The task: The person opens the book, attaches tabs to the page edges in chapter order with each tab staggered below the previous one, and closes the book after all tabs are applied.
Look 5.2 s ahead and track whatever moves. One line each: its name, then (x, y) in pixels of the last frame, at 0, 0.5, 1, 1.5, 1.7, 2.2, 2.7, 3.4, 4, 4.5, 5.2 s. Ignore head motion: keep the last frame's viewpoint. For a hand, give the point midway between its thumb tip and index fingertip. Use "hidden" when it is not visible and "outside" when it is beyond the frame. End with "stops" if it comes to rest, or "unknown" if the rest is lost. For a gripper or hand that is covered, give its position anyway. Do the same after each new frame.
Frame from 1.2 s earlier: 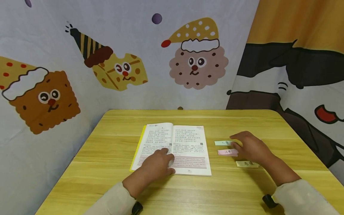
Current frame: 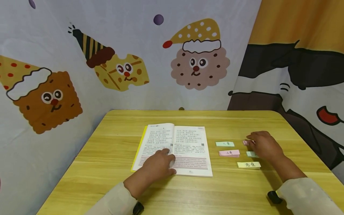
pink index tab: (250, 142) (250, 142) (249, 142) (247, 141) (242, 137) (232, 133) (225, 132) (216, 131) (212, 131) (208, 131) (206, 131)
right hand: (249, 141) (249, 142) (250, 143) (245, 138) (241, 136) (231, 133) (224, 132) (215, 131) (211, 131) (207, 131) (205, 130)

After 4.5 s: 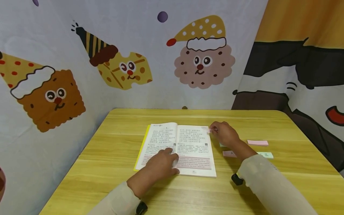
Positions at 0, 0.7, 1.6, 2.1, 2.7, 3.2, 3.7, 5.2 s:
right hand: (211, 130) (208, 130) (207, 131) (207, 131) (207, 132) (206, 133) (209, 152) (212, 168)

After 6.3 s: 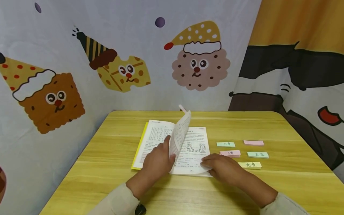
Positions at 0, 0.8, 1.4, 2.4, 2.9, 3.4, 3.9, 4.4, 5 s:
pink index tab: (183, 109) (149, 122) (143, 126) stops
left hand: (173, 147) (171, 147) (172, 163) (179, 168) (179, 168) (179, 160) (171, 142) (168, 143) (168, 146)
right hand: (207, 169) (207, 169) (207, 169) (205, 166) (201, 158) (203, 157) (201, 169) stops

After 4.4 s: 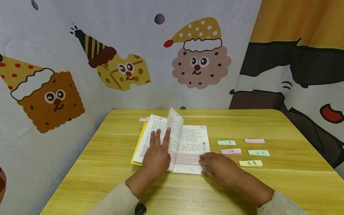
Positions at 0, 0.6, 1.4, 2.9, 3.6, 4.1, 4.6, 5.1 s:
left hand: (168, 142) (168, 144) (174, 162) (177, 168) stops
right hand: (202, 169) (202, 169) (202, 168) (229, 157) (248, 152) (255, 152) stops

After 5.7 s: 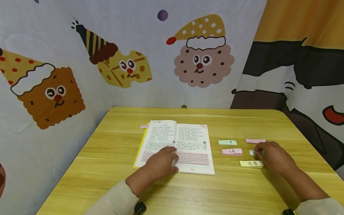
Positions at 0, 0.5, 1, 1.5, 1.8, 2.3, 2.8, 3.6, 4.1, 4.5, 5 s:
green index tab: (256, 152) (256, 151) (247, 145) (235, 140) (231, 139) (225, 136) (220, 136) (215, 135) (213, 133) (211, 133) (210, 132)
right hand: (256, 154) (257, 153) (246, 146) (233, 142) (229, 140) (223, 137) (218, 136) (214, 134) (212, 133) (210, 132) (208, 132)

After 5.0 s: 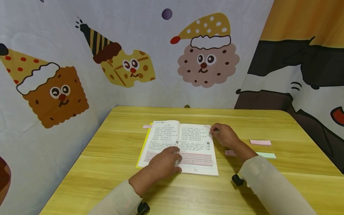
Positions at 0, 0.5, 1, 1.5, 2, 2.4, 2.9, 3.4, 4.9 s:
right hand: (212, 133) (212, 132) (211, 133) (211, 133) (210, 133) (210, 133) (209, 141) (214, 163) (215, 165)

